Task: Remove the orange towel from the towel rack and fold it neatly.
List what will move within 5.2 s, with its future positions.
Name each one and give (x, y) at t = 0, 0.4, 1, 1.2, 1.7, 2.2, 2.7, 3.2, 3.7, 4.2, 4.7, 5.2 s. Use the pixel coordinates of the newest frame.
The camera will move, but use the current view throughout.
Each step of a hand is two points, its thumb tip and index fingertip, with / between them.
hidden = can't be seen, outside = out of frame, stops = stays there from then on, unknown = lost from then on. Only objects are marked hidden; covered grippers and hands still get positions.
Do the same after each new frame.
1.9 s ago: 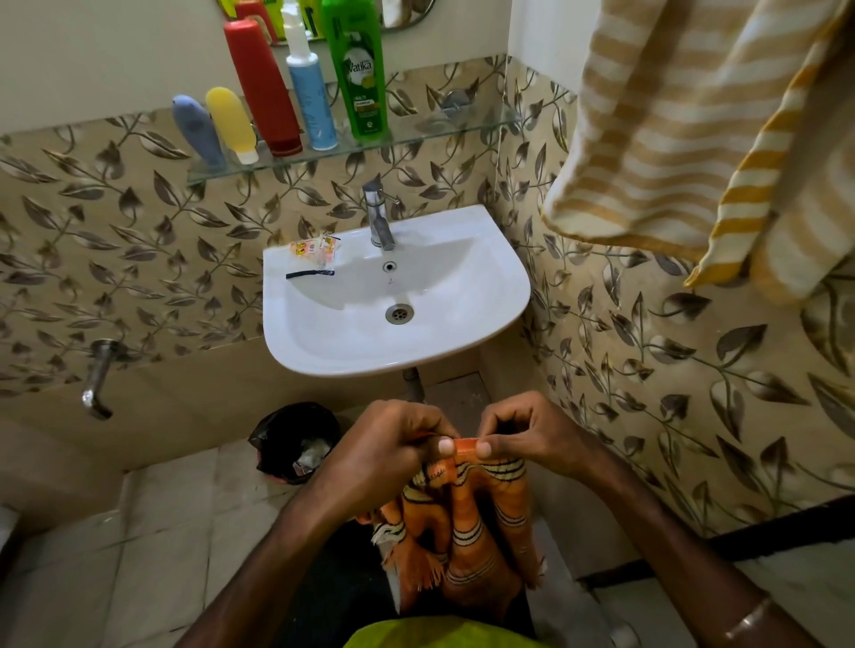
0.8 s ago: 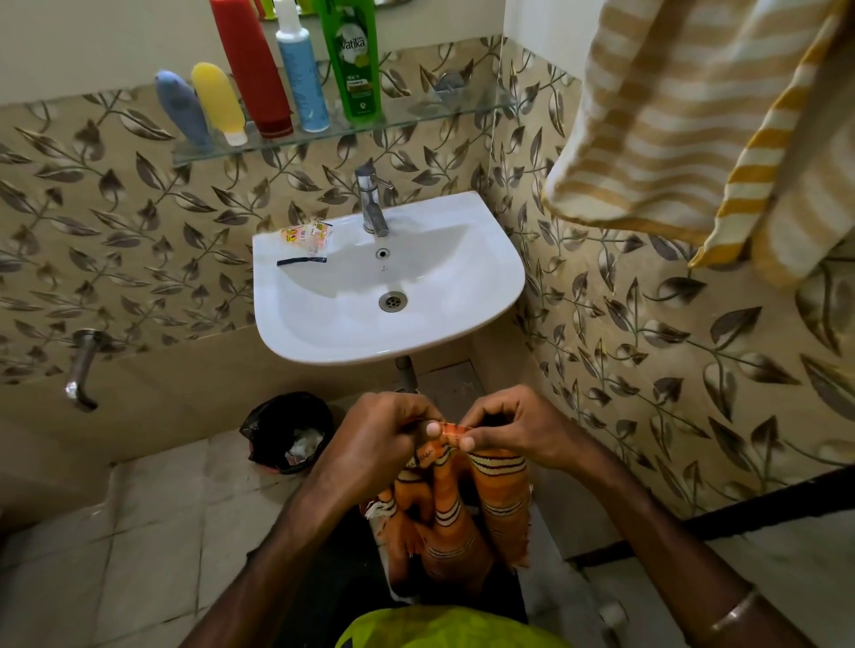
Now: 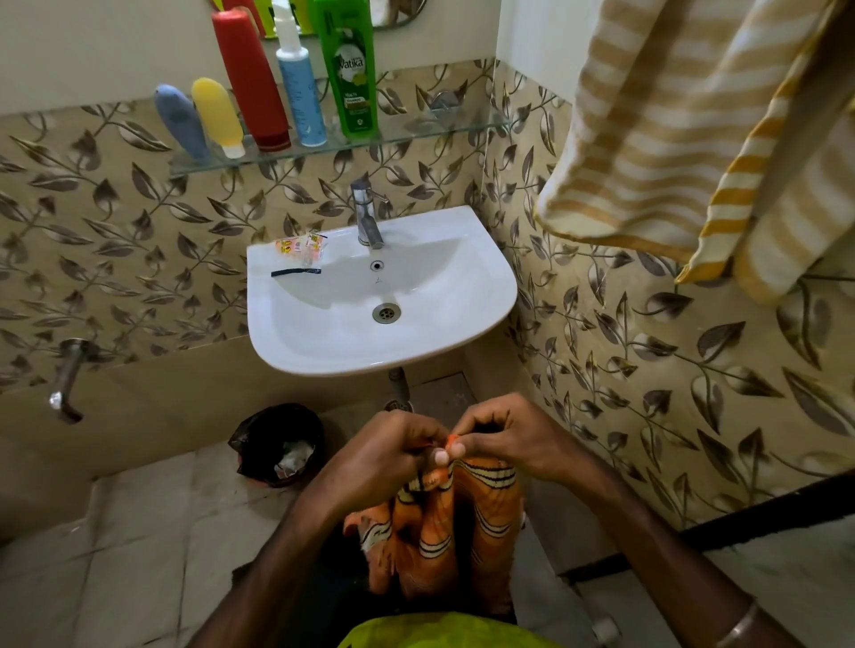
orange plaid towel: (444, 521) (447, 515) (453, 512) (451, 508) (456, 502) (451, 500) (446, 488) (421, 483) (433, 482) (455, 488) (448, 483) (431, 486)
left hand: (450, 454)/(462, 450) (424, 444)/(431, 451) (448, 438)/(460, 436) (435, 433)/(446, 437) (439, 423)/(449, 374) (442, 420)/(448, 424) (411, 402)/(418, 403) (394, 384)/(401, 388) (414, 380)/(408, 381) (406, 385)/(423, 392) (411, 399)/(434, 391) (418, 406)/(431, 394)
right hand: (452, 447)/(449, 444) (473, 451)/(473, 449) (458, 440)/(455, 438) (467, 442)/(466, 438) (466, 431)/(464, 430) (469, 433)/(468, 431) (483, 433)/(482, 433) (496, 462)/(467, 444) (470, 418)/(470, 414) (436, 414)/(434, 406) (428, 405)/(434, 407) (435, 403)/(438, 388)

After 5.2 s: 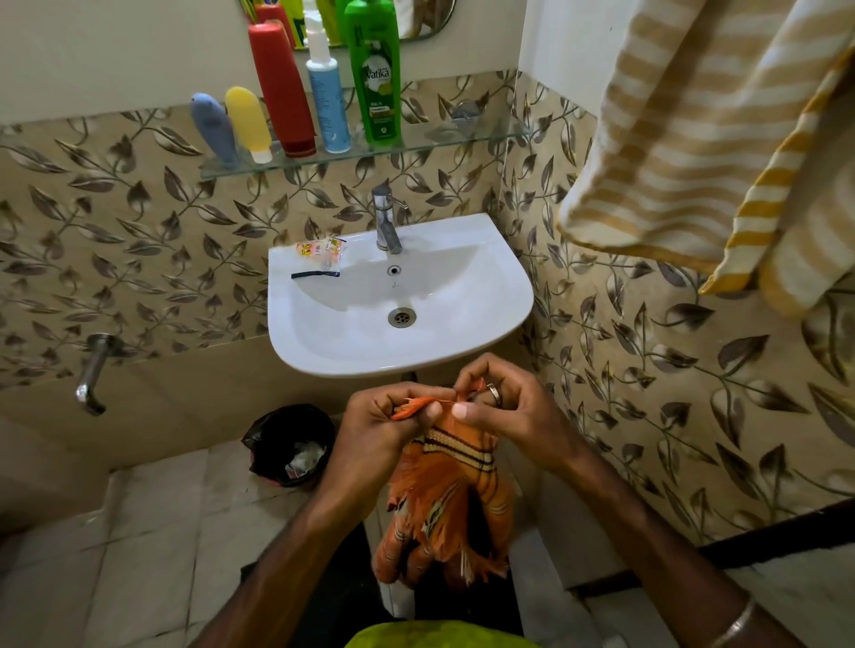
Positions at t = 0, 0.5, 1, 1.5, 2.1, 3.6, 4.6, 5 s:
orange plaid towel: (449, 488) (437, 496) (429, 494) (433, 483) (442, 499) (419, 507) (430, 505) (430, 510)
left hand: (438, 408)/(450, 396) (409, 381)/(423, 380) (398, 385)/(415, 381) (383, 351)/(395, 358) (437, 402)/(434, 401) (427, 420)/(432, 411) (440, 429)/(421, 422) (430, 421)/(419, 413)
right hand: (454, 406)/(457, 391) (447, 436)/(427, 402) (439, 451)/(420, 442) (447, 425)/(448, 414) (467, 444)/(451, 434) (447, 436)/(442, 432) (449, 446)/(442, 433) (462, 486)/(447, 400)

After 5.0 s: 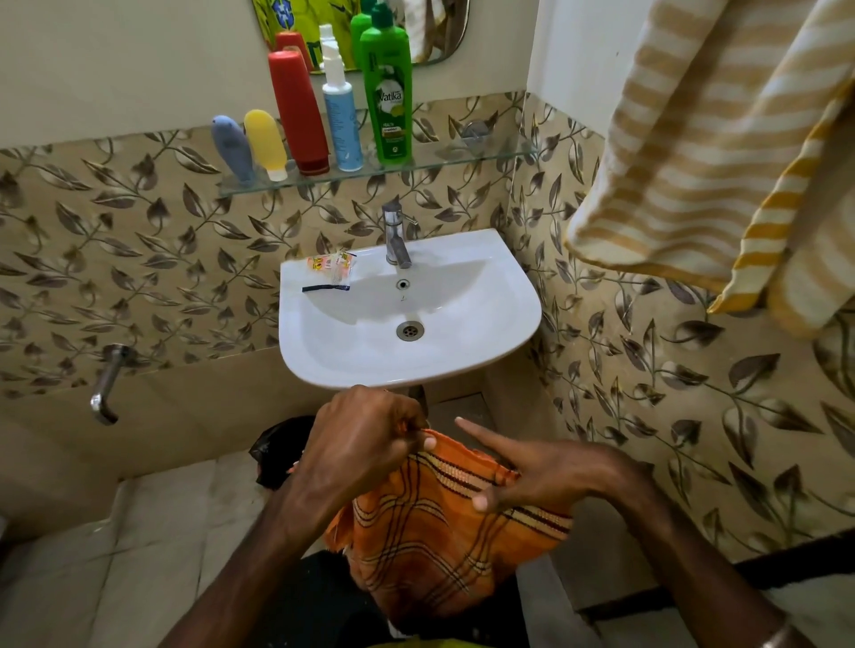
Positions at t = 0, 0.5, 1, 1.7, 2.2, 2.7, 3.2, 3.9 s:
orange plaid towel: (438, 526) (419, 520) (425, 512) (442, 517) (430, 504) (422, 493) (434, 523) (421, 524)
left hand: (439, 437)/(428, 428) (433, 443)/(424, 432) (416, 439)/(400, 434) (445, 446)/(437, 432) (413, 427)/(416, 413) (398, 420)/(400, 405) (458, 449)/(441, 429) (441, 481)/(443, 388)
right hand: (471, 502)/(456, 415) (446, 469)/(418, 434) (451, 444)/(449, 442) (463, 441)/(462, 434) (479, 426)/(471, 439) (475, 429)/(476, 424) (471, 432)/(472, 451) (467, 461)/(468, 454)

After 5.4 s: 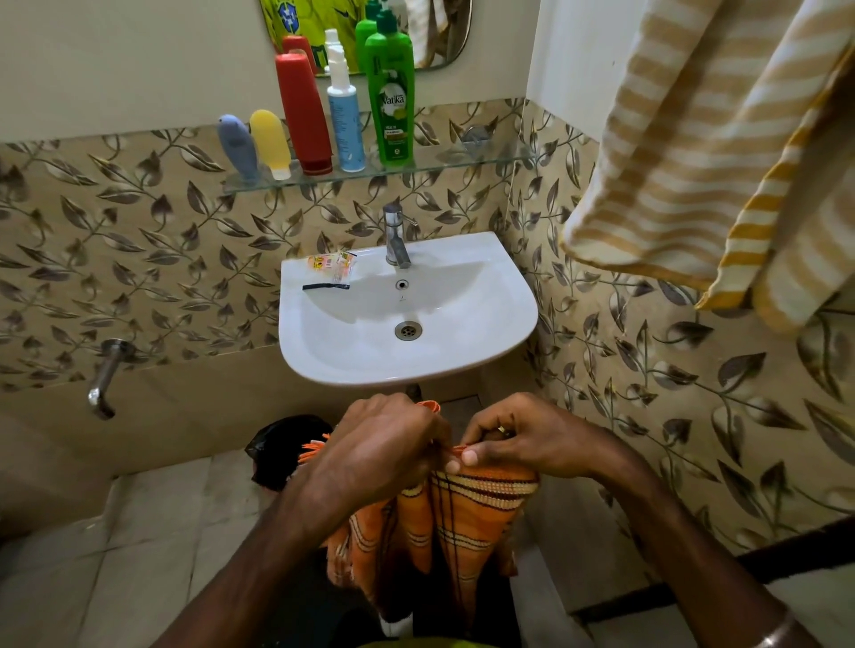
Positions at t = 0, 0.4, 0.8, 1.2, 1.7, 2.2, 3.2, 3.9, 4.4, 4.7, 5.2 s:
orange plaid towel: (430, 524) (434, 520) (427, 515) (433, 512) (414, 506) (406, 495) (412, 473) (432, 490) (439, 494) (445, 489) (451, 491)
left hand: (455, 457)/(455, 442) (441, 448)/(428, 437) (454, 480)/(460, 396) (454, 443)/(446, 442) (431, 437)/(428, 430) (422, 421)/(416, 411) (409, 388)/(399, 382) (418, 360)/(397, 350) (428, 408)/(427, 380) (410, 375)/(418, 369) (455, 382)/(466, 367)
right hand: (463, 456)/(460, 454) (494, 461)/(487, 455) (477, 451)/(472, 450) (479, 446)/(477, 443) (513, 422)/(499, 405) (517, 402)/(522, 398) (550, 393)/(525, 388) (492, 441)/(483, 436) (451, 407)/(445, 401) (453, 411)/(452, 400) (450, 395)/(460, 388)

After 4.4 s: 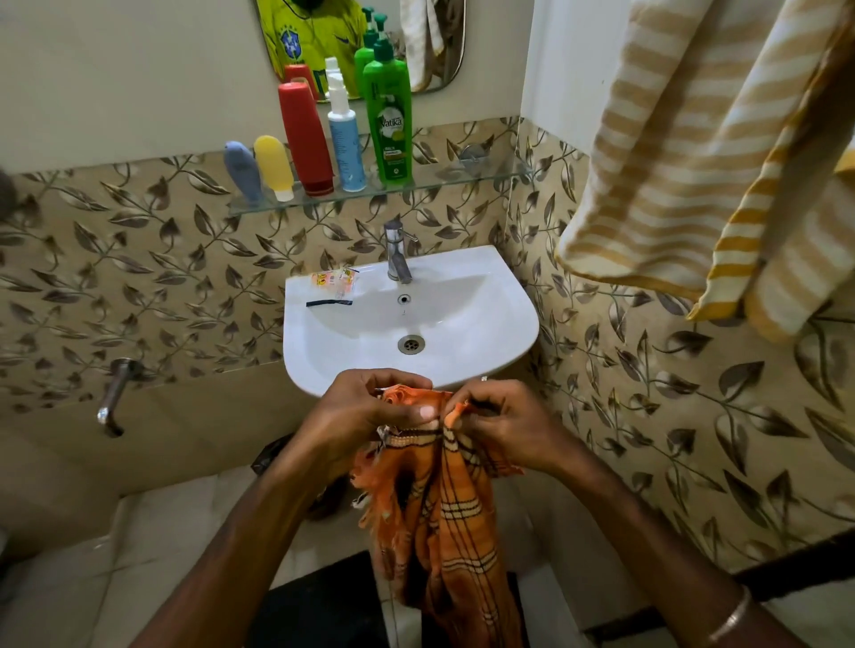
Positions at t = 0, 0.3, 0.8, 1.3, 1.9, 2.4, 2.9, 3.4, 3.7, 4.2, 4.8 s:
orange plaid towel: (441, 508) (447, 503) (452, 505) (446, 498) (428, 477) (425, 457) (447, 442) (447, 448) (450, 443) (453, 423) (451, 434)
left hand: (429, 422)/(427, 394) (411, 390)/(419, 384) (454, 396)/(466, 381) (433, 394)/(454, 381) (400, 363)/(418, 352) (347, 358)/(363, 349) (324, 358)/(337, 340) (334, 337)/(343, 323) (332, 331)/(340, 318) (350, 337)/(357, 321) (443, 374)/(442, 353)
right hand: (452, 421)/(446, 415) (454, 424)/(453, 414) (450, 408)/(461, 401) (442, 410)/(466, 391) (472, 464)/(482, 453) (533, 403)/(531, 378) (543, 409)/(531, 403) (538, 370)/(530, 368) (544, 382)/(490, 353) (523, 379)/(478, 340) (442, 295)/(458, 319)

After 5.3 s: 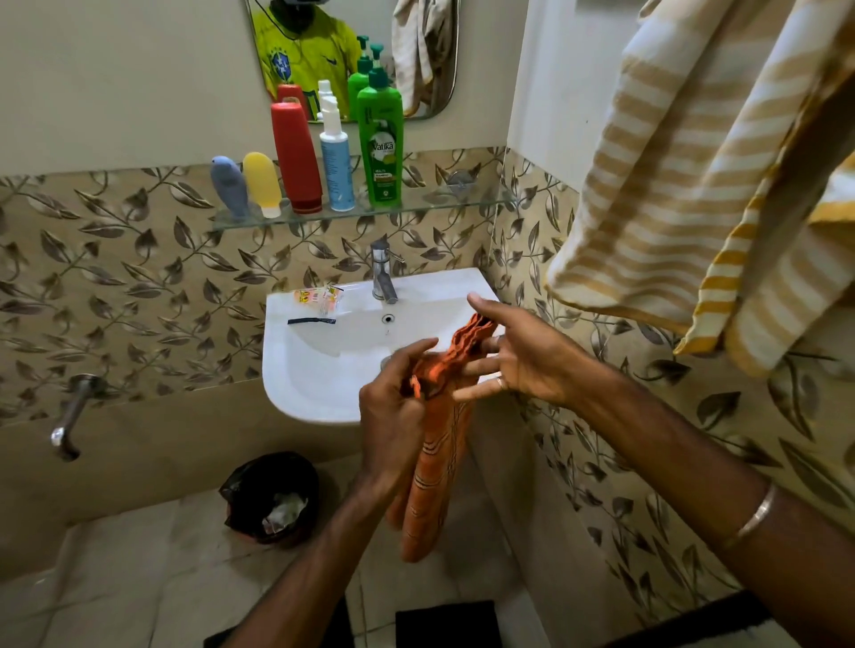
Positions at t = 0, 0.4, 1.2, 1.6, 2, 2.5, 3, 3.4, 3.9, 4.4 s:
orange plaid towel: (438, 441) (426, 454) (448, 413) (434, 439) (418, 448) (448, 437) (447, 397) (447, 332) (446, 208) outside
left hand: (432, 377)/(431, 337) (406, 341)/(405, 297) (431, 391)/(420, 356) (415, 335)/(408, 313) (350, 307)/(371, 323) (426, 402)/(432, 378) (429, 369)/(430, 327) (414, 285)/(386, 231) (433, 130)/(435, 99) outside
right hand: (463, 305)/(462, 307) (472, 380)/(472, 346) (497, 282)/(467, 291) (505, 370)/(457, 374) (448, 385)/(426, 372) (530, 296)/(472, 310) (504, 357)/(496, 344) (486, 313)/(494, 248) (535, 176)/(527, 98) outside

